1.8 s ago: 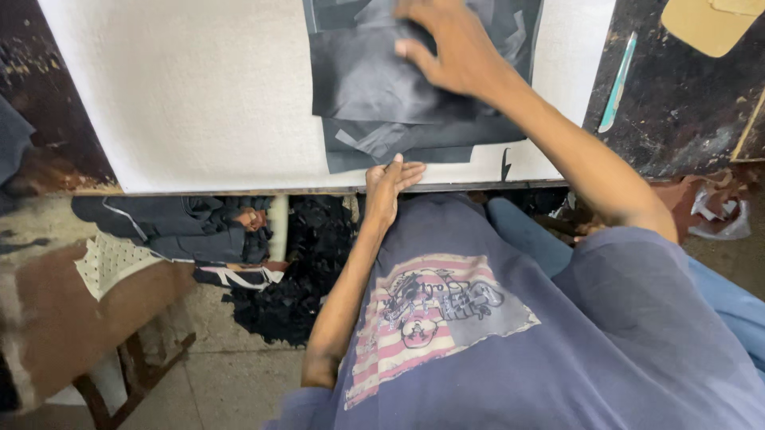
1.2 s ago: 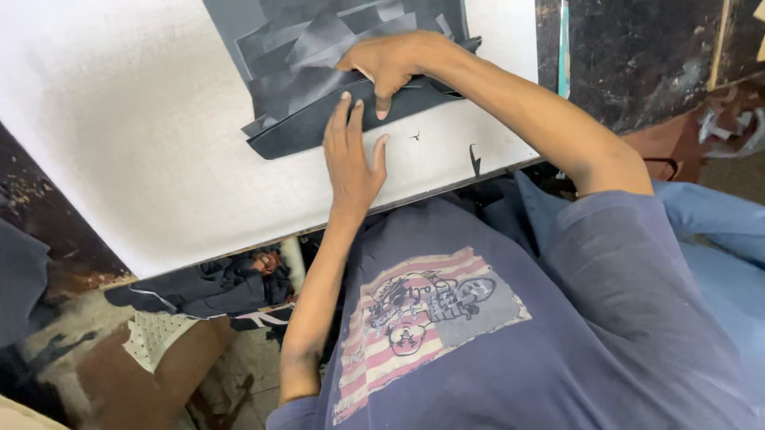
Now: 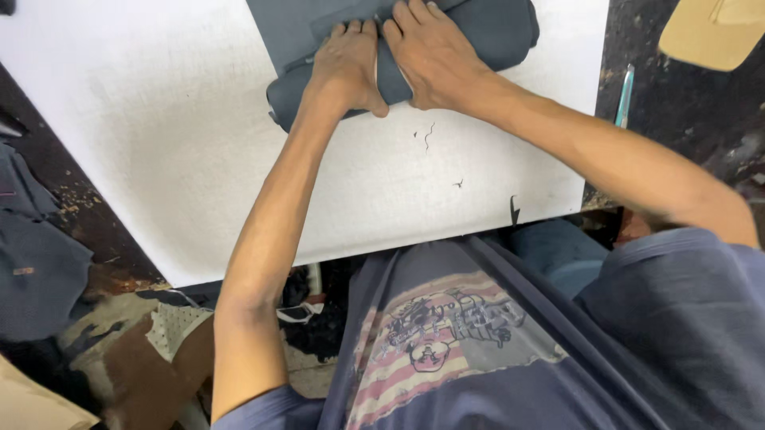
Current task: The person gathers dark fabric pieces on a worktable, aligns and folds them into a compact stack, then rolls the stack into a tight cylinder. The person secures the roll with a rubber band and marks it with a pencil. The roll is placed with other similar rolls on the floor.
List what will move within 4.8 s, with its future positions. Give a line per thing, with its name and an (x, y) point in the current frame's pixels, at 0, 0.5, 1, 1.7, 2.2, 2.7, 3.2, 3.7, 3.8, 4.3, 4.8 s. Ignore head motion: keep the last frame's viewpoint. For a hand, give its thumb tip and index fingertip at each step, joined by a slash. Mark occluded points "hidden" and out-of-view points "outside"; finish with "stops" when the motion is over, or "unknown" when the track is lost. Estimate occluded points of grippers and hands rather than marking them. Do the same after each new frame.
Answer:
dark fabric bundle: (400, 57) (379, 5) outside (421, 193) (389, 191) (425, 188) (412, 203) (435, 195) (418, 204) (363, 191) (365, 180)
thin dark tying strip: hidden hidden hidden hidden hidden hidden hidden (533, 171) (546, 157) (374, 189) (369, 186)
right hand: (417, 93)/(401, 27) (403, 43)/outside (399, 12)/outside (453, 201)/(439, 200) unknown

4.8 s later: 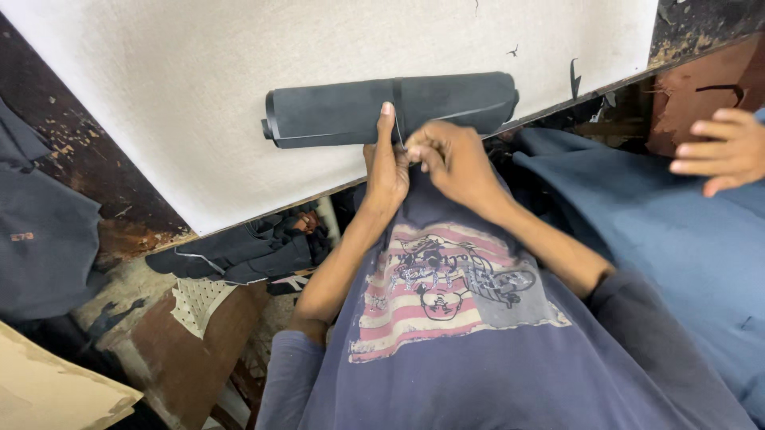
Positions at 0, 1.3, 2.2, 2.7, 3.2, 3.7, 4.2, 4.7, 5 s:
dark fabric bundle: (390, 109) (426, 97) (410, 106) (416, 92) (420, 81) (420, 95) (447, 80) (426, 83) (421, 89)
thin dark tying strip: (398, 110) (418, 116) (393, 118) (406, 105) (410, 95) (408, 93) (452, 62) (431, 60) (429, 71)
left hand: (386, 114)/(404, 125) (406, 117)/(412, 130) (354, 127)/(382, 103) (402, 113)/(394, 124) (377, 114)/(371, 120) (384, 45)/(402, 63) (437, 96)/(441, 88) (440, 104)/(431, 96) (432, 97)/(435, 90)
right hand: (418, 141)/(414, 146) (441, 119)/(424, 110) (399, 114)/(401, 110) (412, 106)/(408, 104) (432, 98)/(430, 94) (418, 108)/(415, 102) (440, 98)/(440, 86) (424, 101)/(433, 96) (417, 99)/(417, 101)

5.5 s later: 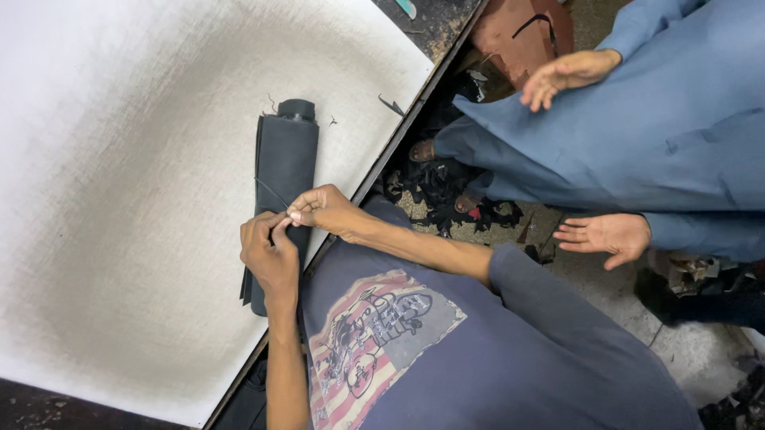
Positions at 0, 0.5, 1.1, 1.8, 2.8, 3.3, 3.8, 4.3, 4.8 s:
dark fabric bundle: (282, 205) (280, 216) (250, 217) (222, 239) (199, 246) (191, 260) (191, 256) (204, 249) (204, 249)
thin dark tying strip: (277, 199) (275, 220) (251, 213) (222, 248) (202, 256) (201, 269) (206, 254) (200, 251) (200, 251)
teal cutting knife: (406, 7) hidden hidden hidden hidden hidden hidden hidden outside
left hand: (283, 220)/(283, 220) (249, 226)/(250, 225) (292, 221)/(223, 201) (258, 226)/(193, 247) (238, 238)/(174, 264) (237, 245)/(170, 275) (239, 243)/(172, 273) (260, 69)/(263, 38) outside
right hand: (291, 215)/(289, 216) (305, 215)/(299, 215) (309, 418)/(285, 423) outside unknown

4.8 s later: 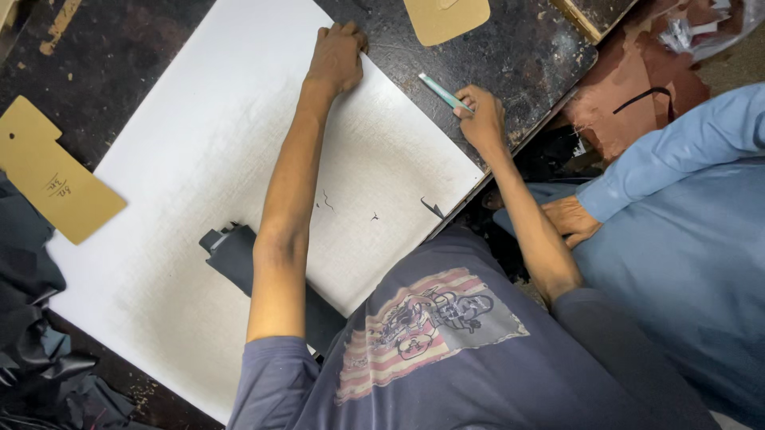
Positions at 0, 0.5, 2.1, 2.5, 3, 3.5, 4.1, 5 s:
dark fabric bundle: (287, 299) (287, 299) (287, 299) (303, 254) (330, 242) (327, 247) (330, 242) (335, 240)
thin dark tying strip: (269, 281) (269, 281) (269, 281) (306, 260) (331, 246) (326, 253) (330, 247) (334, 245)
teal cutting knife: (447, 96) (453, 124) (329, 194) (329, 194) hidden hidden hidden hidden
yellow pen with blue end: hidden hidden hidden (402, 171) (374, 218) (355, 209) (396, 238) (368, 215)
left hand: (352, 53)/(363, 50) (365, 45)/(363, 50) outside/(282, 406) (320, 258)/(266, 261) (352, 262)/(300, 231) (356, 255)/(311, 233) (361, 251)/(304, 231) (361, 246)/(306, 226)
right hand: (459, 112)/(460, 97) (459, 123)/(453, 115) (402, 76)/(404, 80) (380, 180)/(384, 175) (351, 228)/(348, 224) (335, 223)/(334, 218) (399, 246)/(392, 243) (344, 220)/(349, 217)

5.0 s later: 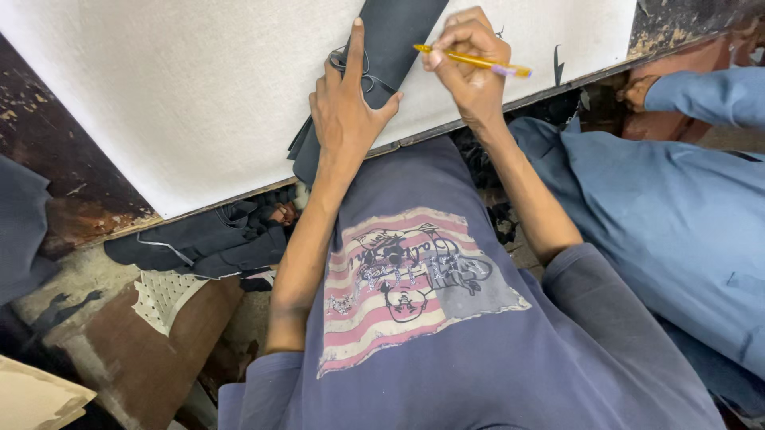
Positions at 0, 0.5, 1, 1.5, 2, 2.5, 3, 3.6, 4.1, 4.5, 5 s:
yellow pen with blue end: (472, 60) (445, 51) (440, 57) (454, 58) (444, 57) (435, 67) (458, 37) (440, 56) (449, 71) (452, 79) (443, 57)
right hand: (433, 49)/(439, 48) (405, 50)/(408, 45) (401, 58)/(403, 54) (418, 51)/(422, 46) (406, 51)/(406, 47) (399, 67)/(400, 61) (416, 38)/(419, 34) (403, 54)/(403, 48) (413, 58)/(415, 54) (417, 67)/(420, 65) (404, 48)/(407, 43)

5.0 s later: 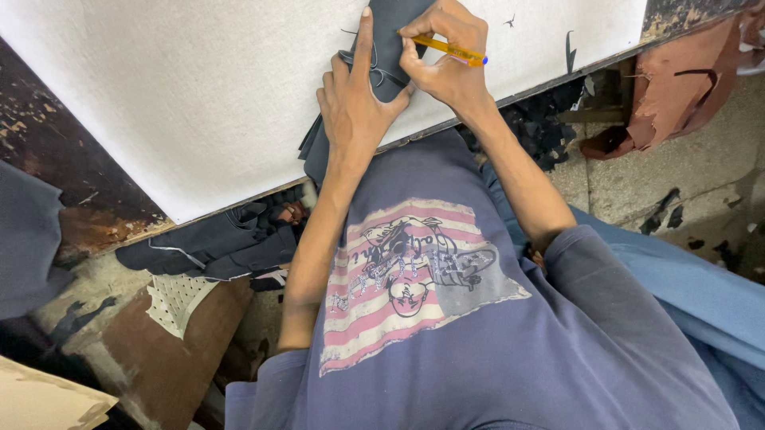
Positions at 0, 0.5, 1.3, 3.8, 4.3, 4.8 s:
dark fabric bundle: (382, 67) (381, 65) (378, 65) (371, 68) (360, 64) (356, 60)
thin dark tying strip: (379, 74) (379, 72) (376, 71) (371, 69) (357, 61) (349, 58)
yellow pen with blue end: (445, 48) (452, 61) (445, 57) (489, 14) (446, 62) outside
left hand: (411, 92)/(366, 19) (408, 91)/(364, 17) (407, 87)/(362, 17) (396, 87)/(350, 21) (390, 85)/(339, 12) (383, 84)/(335, 16)
right hand: (405, 40)/(408, 34) (415, 50)/(419, 47) (409, 50)/(411, 45) (441, 4)/(454, 1) (406, 63)/(411, 59) outside

